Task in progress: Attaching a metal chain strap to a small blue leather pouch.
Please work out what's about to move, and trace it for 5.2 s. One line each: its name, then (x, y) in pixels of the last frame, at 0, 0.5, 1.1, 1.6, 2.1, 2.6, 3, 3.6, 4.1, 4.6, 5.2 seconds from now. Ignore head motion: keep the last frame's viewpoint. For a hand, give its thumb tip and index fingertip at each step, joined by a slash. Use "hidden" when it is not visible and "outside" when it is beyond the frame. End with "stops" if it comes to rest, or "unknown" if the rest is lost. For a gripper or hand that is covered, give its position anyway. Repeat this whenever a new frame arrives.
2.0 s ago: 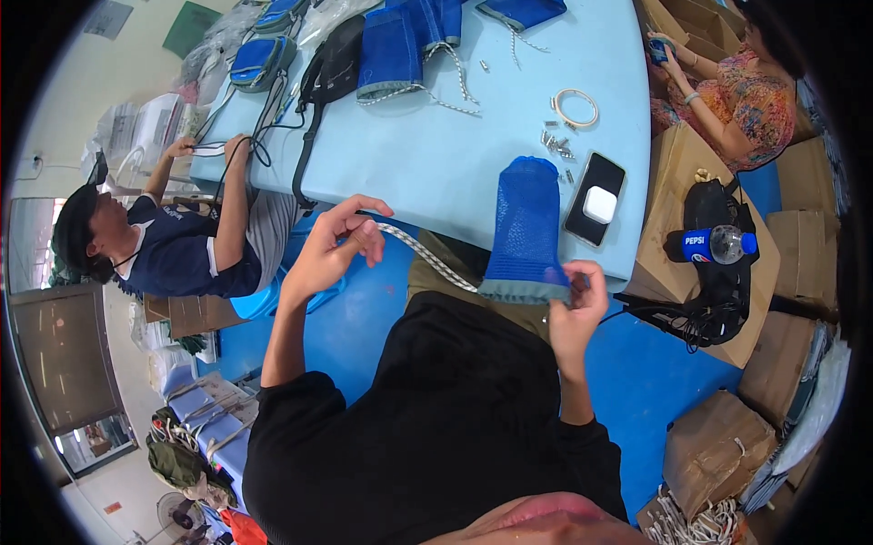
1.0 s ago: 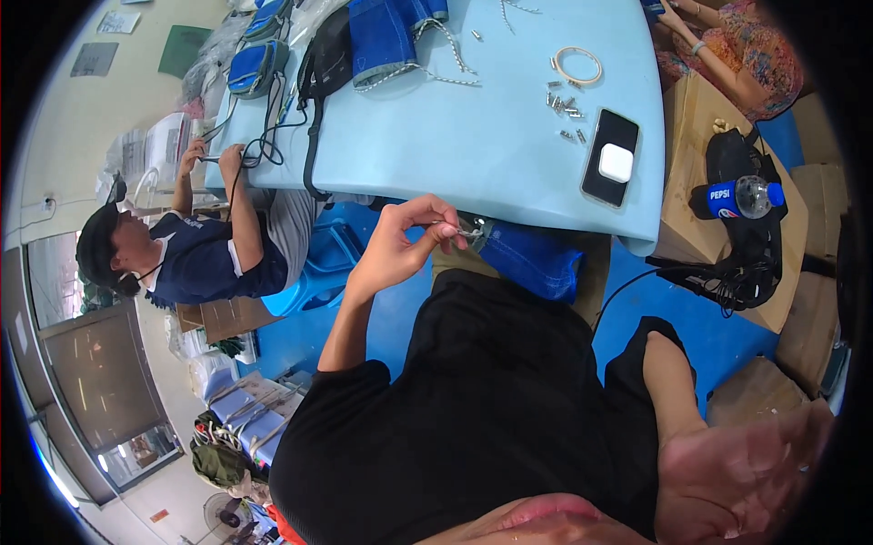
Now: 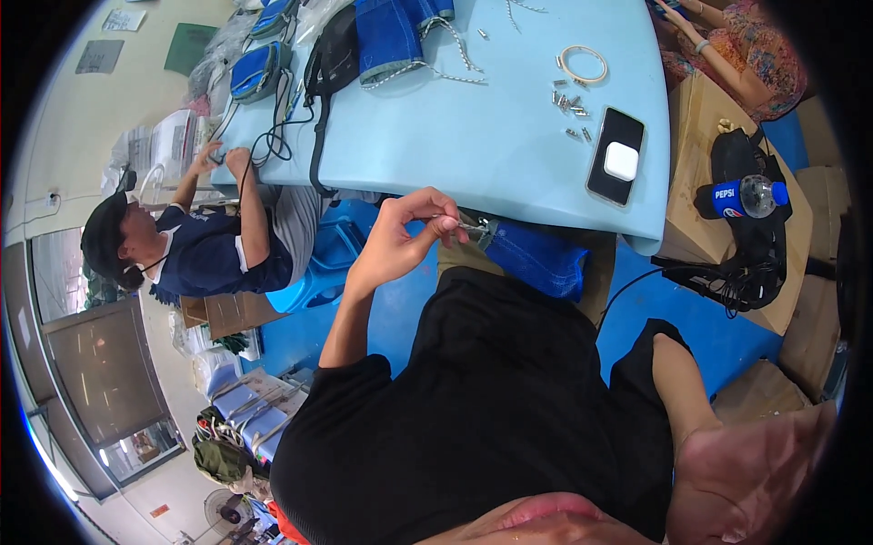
blue mesh pouch: (535, 258) (535, 258) (535, 258) (535, 258) (563, 264) (560, 275) (510, 281) (512, 267) (514, 280) (514, 256) (518, 262)
white patterned drawstring cord: (468, 226) (470, 227) (467, 228) (466, 228) (481, 242) (496, 259) (509, 227) (526, 232) (520, 247) (467, 197) (488, 216)
left hand: (457, 221)/(457, 222) (458, 221)/(458, 222) (455, 223)/(455, 223) (456, 223)/(456, 222) (479, 242)/(479, 235) (499, 267)/(511, 258) (503, 218)/(518, 214) (518, 225)/(530, 215) (520, 255)/(531, 251) (474, 209)/(491, 213) (488, 228)/(493, 225)

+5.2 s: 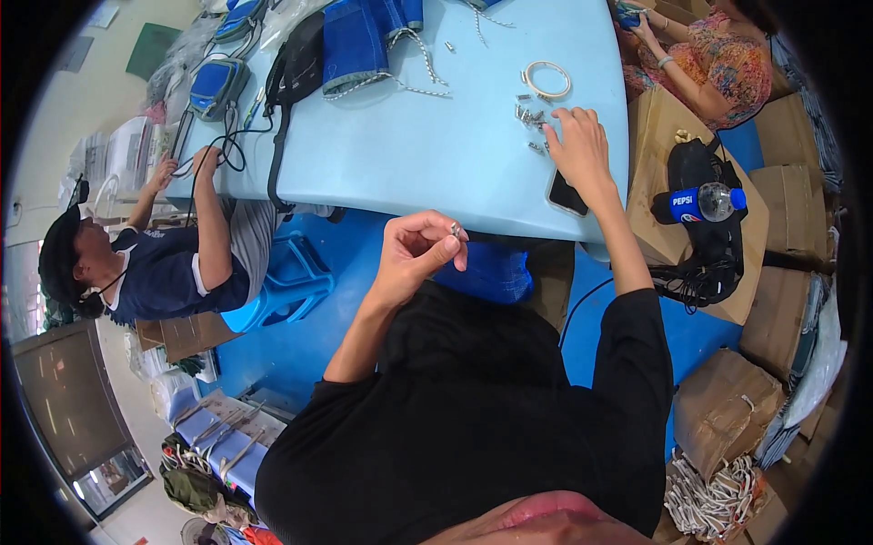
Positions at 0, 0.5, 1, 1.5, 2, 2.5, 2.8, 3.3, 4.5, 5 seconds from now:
white patterned drawstring cord: (456, 230) (457, 232) (459, 231) (476, 215) (498, 243) (498, 242) (499, 246) (483, 257) stops
small metal cord stopper: (539, 124) (539, 122) (540, 124) (503, 219) (502, 236) (504, 238) (502, 240) (504, 244) (510, 253) (509, 258)
left hand: (457, 242)/(460, 239) (458, 240)/(460, 242) (460, 239)/(463, 240) (472, 220)/(480, 223) (499, 248)/(506, 250) (490, 244)/(499, 252) (496, 247)/(505, 246) (502, 256)/(508, 256) (503, 258)/(502, 276) (505, 257)/(507, 272)
right hand: (549, 131)/(556, 116) (542, 131)/(545, 117) (548, 135)/(543, 120) (510, 235)/(567, 167) (496, 257)/(527, 212) (498, 252)/(503, 222) (503, 256)/(504, 228) (503, 259)/(506, 233) (504, 266)/(500, 243) (505, 269)/(501, 242)

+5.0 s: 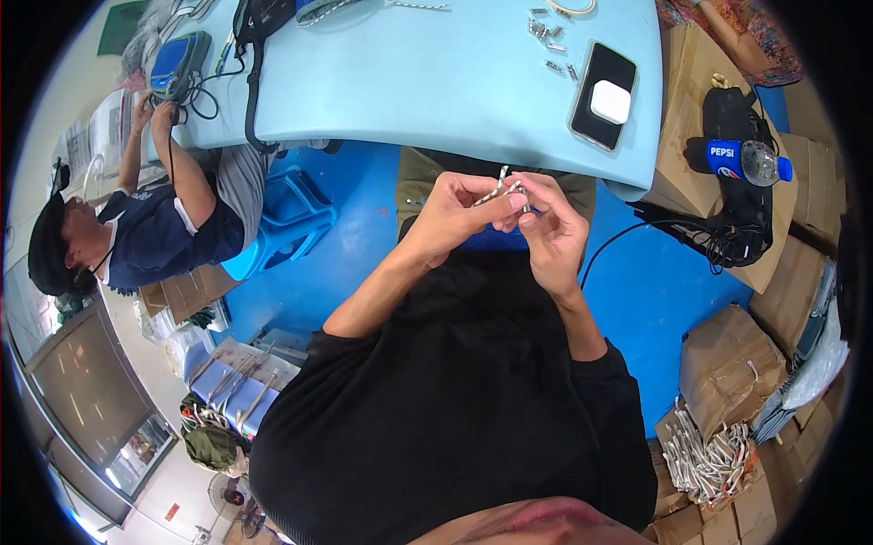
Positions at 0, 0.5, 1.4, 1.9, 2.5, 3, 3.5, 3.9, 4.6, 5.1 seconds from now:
white patterned drawstring cord: (494, 192) (507, 180) (509, 216) (500, 233) (497, 237) (492, 243) (478, 224) (473, 198) (462, 197) (454, 202)
small metal cord stopper: (525, 204) (541, 191) (546, 203) (534, 204) (530, 206) (519, 210) (515, 210) (517, 212) (506, 214) (501, 215)
left hand: (519, 195)/(521, 212) (511, 191)/(523, 202) (514, 216)/(519, 203) (504, 228)/(515, 204) (503, 221)/(511, 206) (483, 227)/(504, 208) (498, 219)/(504, 207) (497, 209)/(502, 214) (487, 210)/(486, 209) (483, 219)/(486, 211)
right hand: (519, 209)/(515, 176) (537, 199)/(531, 172) (531, 207)/(532, 183) (525, 209)/(526, 185) (524, 209)/(523, 188) (515, 212)/(514, 191) (512, 214)/(510, 194) (514, 212)/(514, 191) (509, 214)/(503, 196) (500, 215)/(497, 197)

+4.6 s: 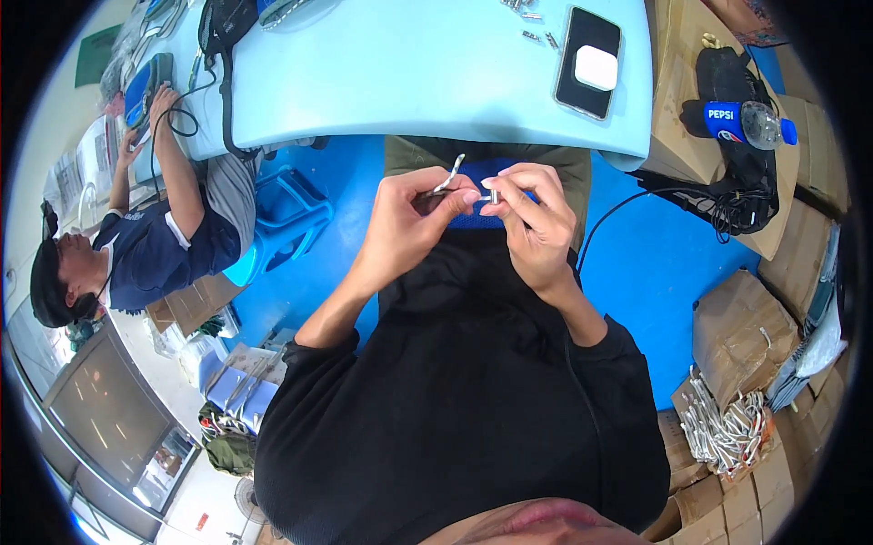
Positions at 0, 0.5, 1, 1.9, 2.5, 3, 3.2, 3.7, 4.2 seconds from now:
white patterned drawstring cord: (446, 183) (437, 189) (454, 228) (456, 241) (463, 249) (469, 237) (457, 209) (442, 203) (438, 207)
small metal cord stopper: (494, 196) (488, 198) (492, 199) (494, 201) (491, 200) (490, 197) (495, 201) (481, 211) (479, 213)
left hand: (473, 194)/(473, 192) (470, 204)/(472, 195) (456, 210)/(473, 198) (468, 212)/(475, 200) (469, 216)/(474, 201) (469, 216)/(477, 201) (478, 208)/(476, 202) (465, 215)/(474, 215) (464, 215)/(472, 222)
right hand: (498, 196)/(488, 178) (488, 198)/(482, 179) (484, 202)/(483, 182) (487, 204)/(486, 182) (482, 208)/(478, 185) (485, 209)/(477, 186) (484, 211)/(486, 185) (469, 224)/(484, 176) (465, 229)/(480, 191)

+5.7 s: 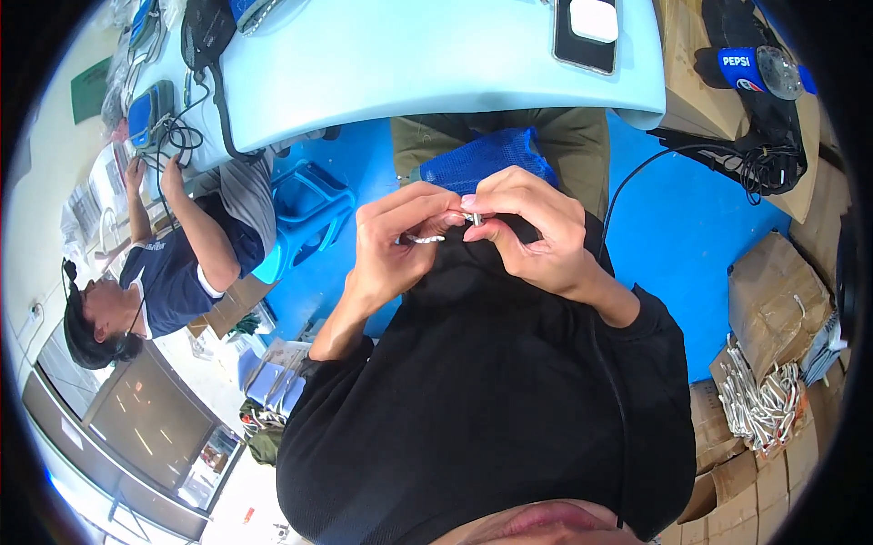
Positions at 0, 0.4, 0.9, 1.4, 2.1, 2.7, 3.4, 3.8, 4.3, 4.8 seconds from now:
white patterned drawstring cord: (424, 238) (437, 248) (432, 217) (436, 224) (447, 216) (452, 205) (461, 191) (471, 184) (469, 161) (488, 131)
small metal cord stopper: (476, 218) (479, 215) (481, 209) (482, 216) (487, 205) (484, 178) (485, 160) (483, 155) (475, 128) (475, 137)
left hand: (454, 210)/(458, 203) (463, 212)/(461, 205) (465, 203)/(476, 204) (471, 214)/(477, 210) (479, 209)/(484, 204) (475, 189)/(473, 181) (481, 174)/(478, 149) (477, 168)/(480, 135) (465, 144)/(472, 106) (455, 149)/(470, 115)
right hand: (470, 220)/(474, 202) (471, 214)/(476, 196) (472, 214)/(482, 192) (473, 215)/(481, 197) (484, 211)/(488, 187) (496, 184)/(499, 164) (497, 161)/(499, 147) (498, 152)/(513, 157) (504, 136)/(517, 149) (516, 126)/(524, 130)

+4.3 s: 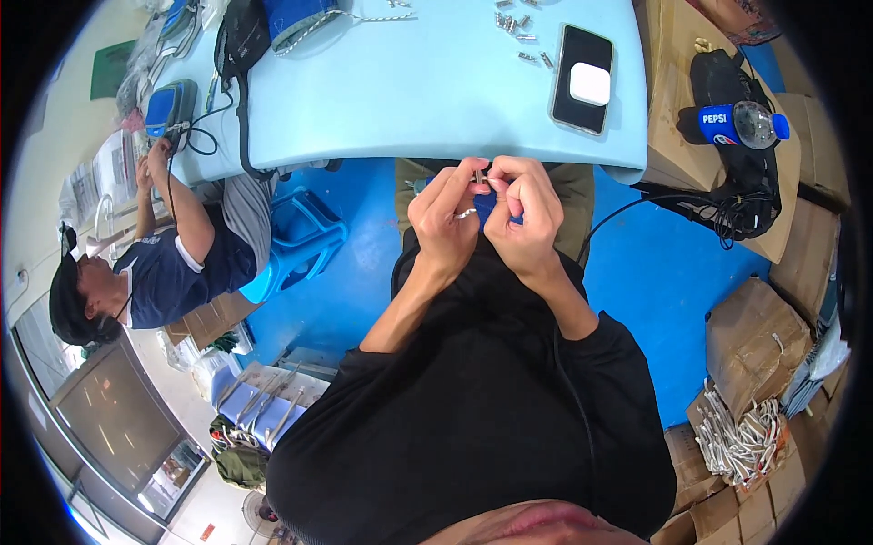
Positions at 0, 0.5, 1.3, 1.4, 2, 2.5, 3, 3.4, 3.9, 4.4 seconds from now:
white patterned drawstring cord: (471, 204) (490, 179) (510, 178) (521, 178) (492, 196) (483, 200) (497, 205) (493, 207) (507, 212) (493, 221)
small metal cord stopper: (479, 176) (477, 184) (481, 180) (495, 188) (512, 193) (507, 197) (482, 191) (496, 192) (501, 205) (511, 221)
left hand: (467, 189)/(479, 156) (458, 193)/(476, 164) (470, 184)/(483, 160) (490, 192)/(499, 165) (480, 189)/(488, 185) (449, 164)/(456, 202) (461, 182)/(459, 218) (480, 193)/(474, 213) (478, 182)/(489, 194) (478, 209)/(479, 198)
right hand: (503, 185)/(514, 197) (514, 177)/(521, 181) (514, 177)/(516, 162) (508, 188)/(507, 159) (516, 191)/(507, 170) (494, 207)/(500, 179) (486, 214)/(487, 188) (480, 231)/(486, 225) (493, 222)/(503, 203) (501, 230)/(515, 209)

